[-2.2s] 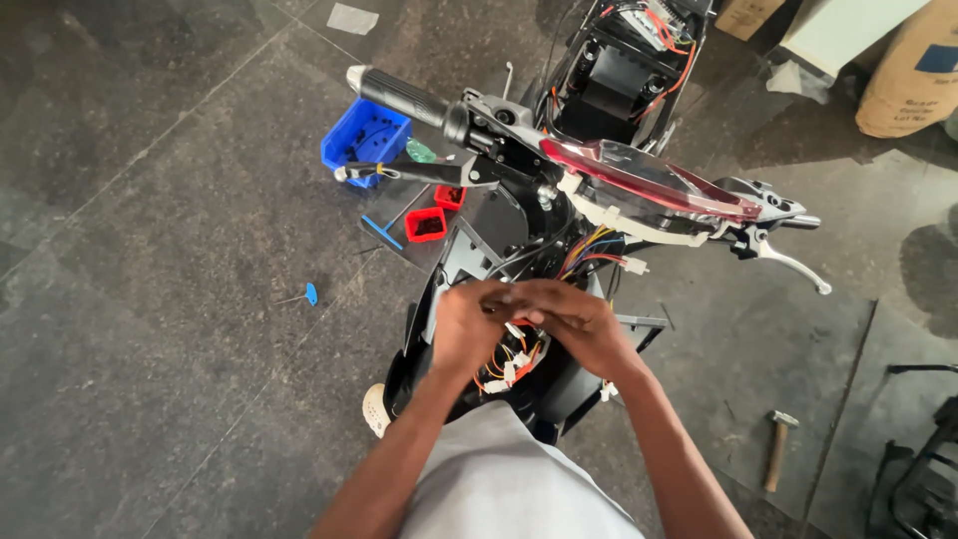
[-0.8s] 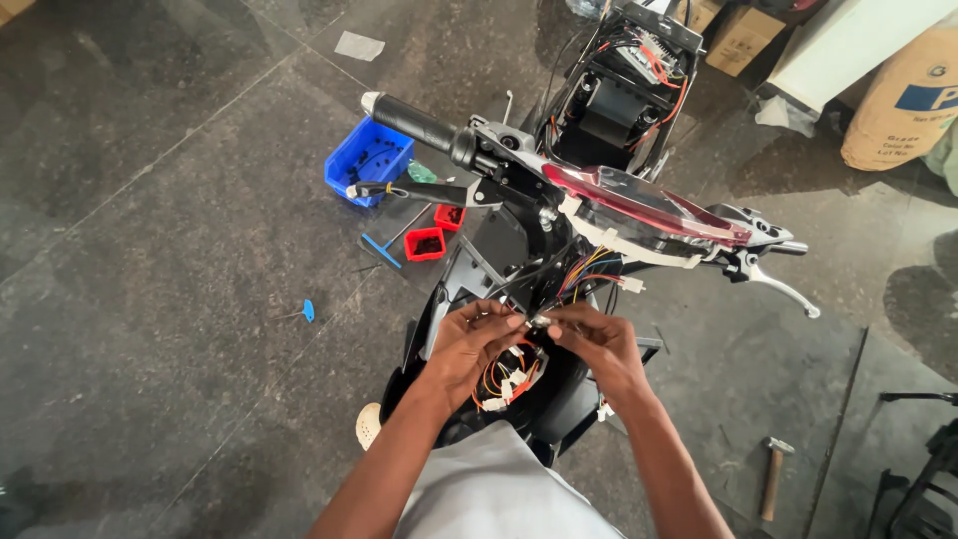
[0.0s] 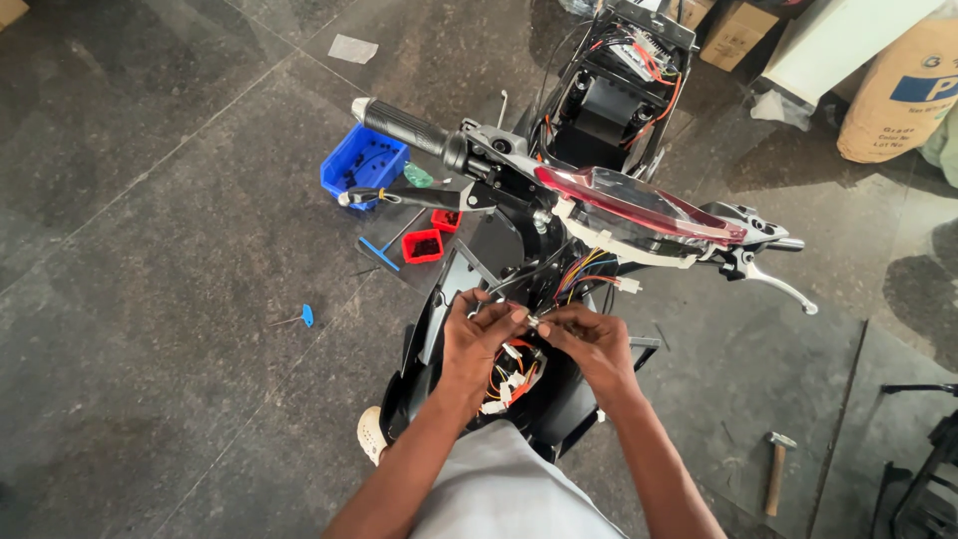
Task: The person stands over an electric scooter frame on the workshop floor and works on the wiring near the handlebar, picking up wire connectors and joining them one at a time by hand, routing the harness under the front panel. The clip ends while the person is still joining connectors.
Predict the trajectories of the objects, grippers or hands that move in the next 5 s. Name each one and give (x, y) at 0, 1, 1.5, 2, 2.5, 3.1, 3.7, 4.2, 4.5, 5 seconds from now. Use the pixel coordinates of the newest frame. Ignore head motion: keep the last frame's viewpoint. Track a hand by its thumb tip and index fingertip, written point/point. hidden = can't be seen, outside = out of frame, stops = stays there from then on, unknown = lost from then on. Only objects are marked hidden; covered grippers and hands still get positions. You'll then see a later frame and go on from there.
black wire lead with small clear connector: (528, 319) (533, 322) (531, 331) (546, 332) (549, 338) (559, 336) (562, 334) (558, 330) (566, 327) (568, 323)
thin black cable with clear-sleeved terminal: hidden hidden (615, 338) (614, 328) (689, 297) (629, 297) (596, 318) (600, 320) (593, 317) (590, 318)
left hand: (520, 314)/(488, 298) (531, 320)/(508, 303) (512, 335)/(512, 326) (510, 346)/(528, 329) (525, 342)/(529, 332) (534, 338)/(534, 324) (534, 327)/(536, 315) (535, 319)/(534, 314) (539, 313)/(541, 312) (534, 309)/(541, 310)
right hand: (542, 323)/(539, 319) (543, 323)/(542, 319) (632, 351)/(629, 333) (631, 341)/(623, 328) (691, 301)/(687, 300) (628, 314)/(640, 297) (607, 333)/(609, 310) (607, 331)/(611, 318) (600, 328)/(607, 313) (597, 320)/(592, 310)

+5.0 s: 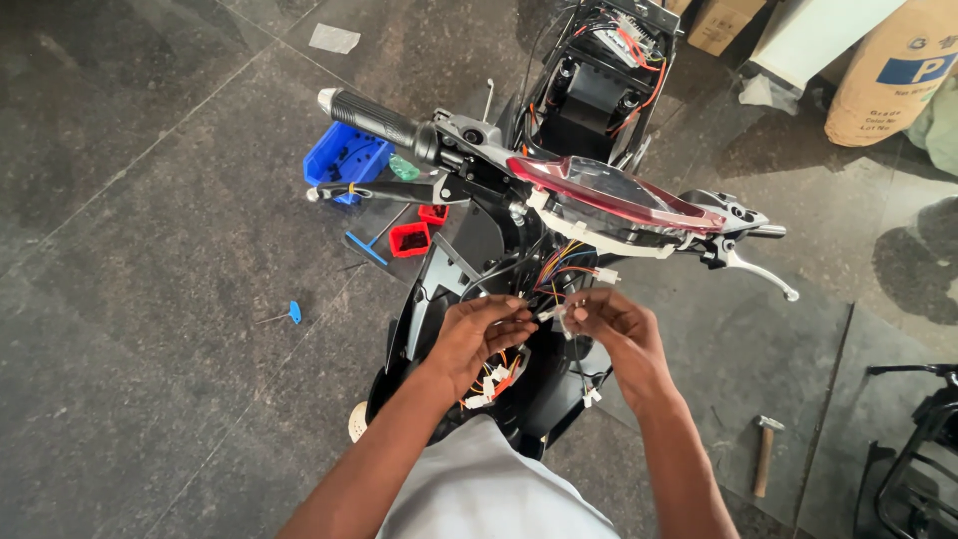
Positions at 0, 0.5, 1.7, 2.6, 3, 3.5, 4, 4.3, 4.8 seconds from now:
black wire lead with small clear connector: (548, 314) (536, 297) (533, 310) (538, 303) (540, 313) (539, 319) (543, 316) hidden hidden
thin black cable with clear-sleeved terminal: (569, 310) (560, 317) (544, 307) (547, 302) (562, 309) (567, 306) (566, 297) (565, 301) (566, 290)
left hand: (513, 301)/(521, 303) (501, 284)/(508, 283) (519, 314)/(521, 304) (530, 314)/(535, 305) (523, 319)/(526, 313) (542, 310)/(537, 316) (537, 300)/(539, 299) (545, 290)/(546, 290) (552, 282)/(550, 282)
right hand: (576, 312)/(571, 301) (561, 341)/(569, 302) (543, 313)/(542, 298) (541, 315)/(542, 303) (575, 322)/(568, 291) (582, 307)/(577, 297) (594, 299)/(592, 287) (574, 306)/(576, 293) (572, 298)/(591, 287)

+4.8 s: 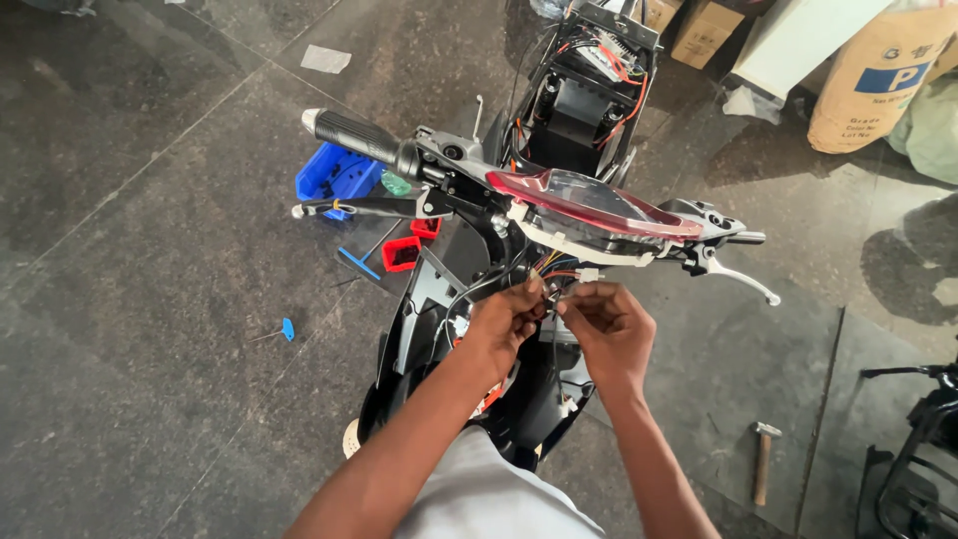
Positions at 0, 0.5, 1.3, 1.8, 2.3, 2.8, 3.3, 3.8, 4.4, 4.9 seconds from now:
left hand: (541, 290)/(539, 291) (547, 293)/(544, 292) (543, 306)/(538, 290) (530, 290)/(534, 285) (538, 280)/(533, 293) (558, 303)/(547, 300) (561, 315)/(558, 306) (552, 330)/(537, 342) (537, 294)/(535, 306) (532, 307)/(537, 300)
right hand: (559, 305)/(578, 294) (559, 299)/(576, 295) (553, 292)/(570, 302) (554, 304)/(551, 287) (582, 304)/(576, 294) (582, 299)/(579, 284) (587, 291)/(584, 279) (576, 307)/(577, 293) (550, 312)/(569, 290) (564, 300)/(566, 288)

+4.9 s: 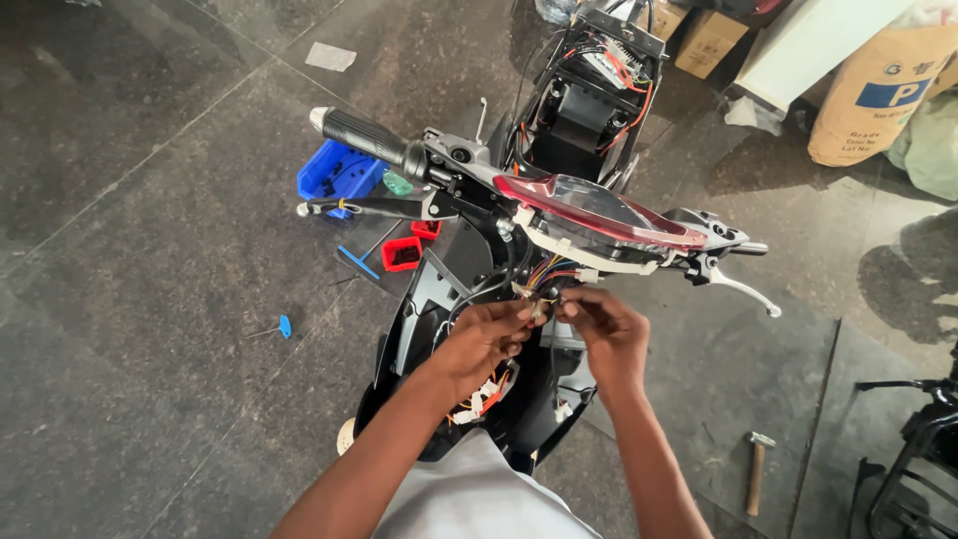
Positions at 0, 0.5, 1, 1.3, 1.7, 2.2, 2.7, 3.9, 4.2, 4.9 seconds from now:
left hand: (535, 312)/(539, 306) (536, 326)/(505, 285) (553, 308)/(556, 297) (543, 317)/(540, 305) (537, 311)/(544, 305) (536, 313)/(550, 269) (542, 312)/(545, 269) (540, 305)/(530, 288) (537, 301)/(527, 297) (535, 309)/(530, 302)
right hand: (567, 306)/(569, 294) (556, 308)/(561, 294) (565, 305)/(567, 294) (566, 306)/(568, 291) (558, 324)/(567, 293) (556, 317)/(569, 291) (555, 319)/(568, 291) (561, 306)/(596, 284) (557, 304)/(594, 283) (547, 316)/(578, 296)

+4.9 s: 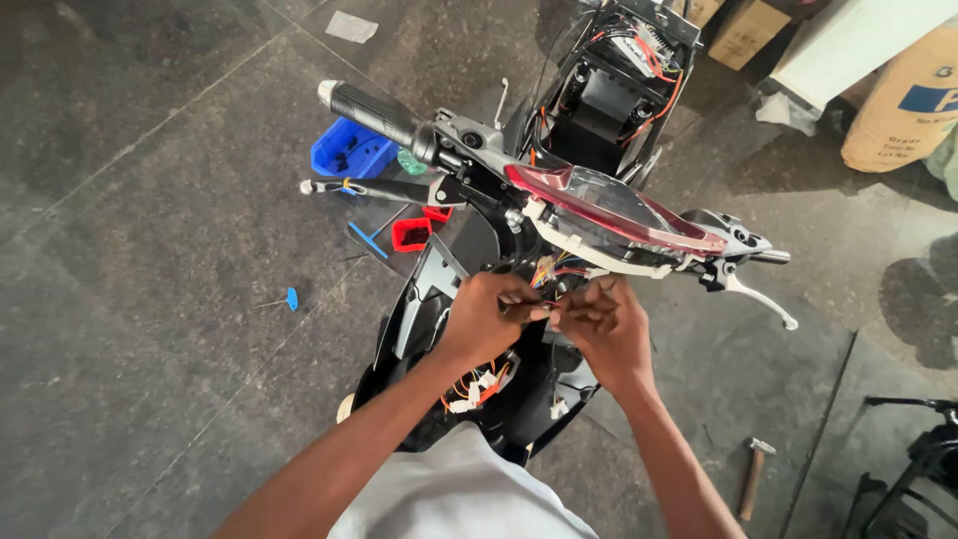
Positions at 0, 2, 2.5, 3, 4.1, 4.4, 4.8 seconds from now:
thin black cable with clear-sleeved terminal: (549, 305) hidden (556, 335) (556, 335) hidden hidden hidden
orange wire harness with white connectors: (479, 383) hidden (479, 383) (472, 371) (472, 363) (476, 367) (478, 368)
white connector on multicolored wires: (605, 279) (605, 279) (605, 279) (605, 279) (573, 282) (525, 296) (517, 303)
left hand: (545, 311)/(540, 303) (510, 388)/(524, 376) (473, 356)/(460, 354) (450, 341)/(465, 350) (487, 323)/(485, 312) (499, 320)/(494, 305) (489, 316)/(494, 305)
right hand: (557, 318)/(591, 300) (577, 294)/(598, 277) (503, 385)/(509, 362) (495, 395)/(501, 365) (555, 292)/(579, 278) (511, 306)/(527, 284) (526, 305)/(524, 292)

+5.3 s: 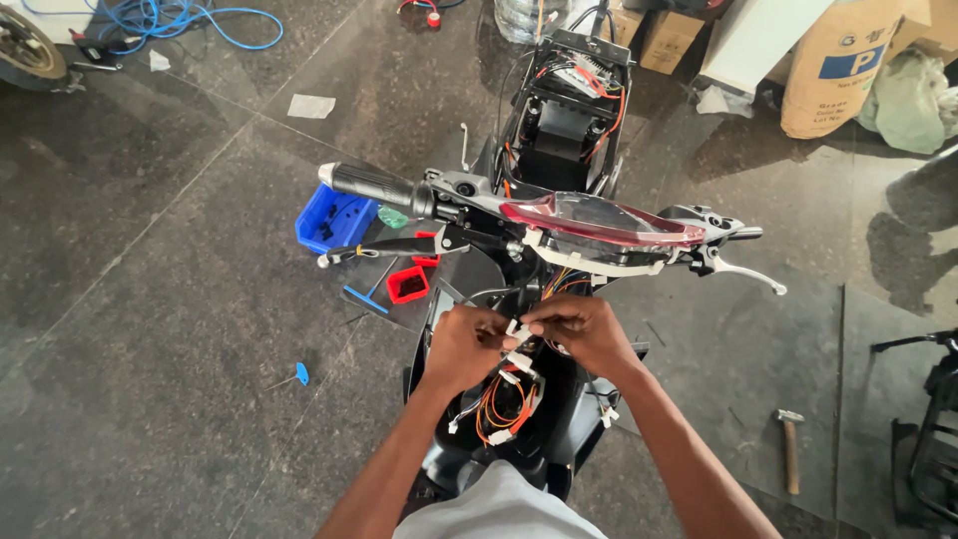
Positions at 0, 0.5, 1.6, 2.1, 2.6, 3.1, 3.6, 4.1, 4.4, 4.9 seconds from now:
orange wire harness with white connectors: (507, 394) (506, 393) (488, 402) (506, 414) (502, 411) stops
white connector on multicolored wires: (524, 332) (523, 334) (498, 343) (521, 365) (512, 355) (512, 355) (512, 355) (512, 355) (512, 355) hidden
bunch of thin wires with white plugs: hidden hidden hidden (584, 282) (562, 339) (581, 308) (570, 320) (557, 327) (540, 343) (529, 338)
left hand: (512, 342)/(507, 338) (511, 343)/(510, 331) (490, 353)/(484, 342) (517, 385)/(511, 373) (553, 370)/(541, 331) (516, 322)/(517, 311) (505, 328)/(506, 317) (504, 334)/(508, 322) (500, 345)/(503, 317) (504, 357)/(503, 346)
right hand: (534, 331)/(528, 319) (536, 333)/(530, 325) (601, 295)/(607, 283) (552, 271)/(566, 276) (563, 352)/(570, 322) (590, 316)/(596, 295) (571, 329)/(567, 314) (557, 337)/(550, 319) (544, 341)/(533, 331) (538, 347)/(533, 325)

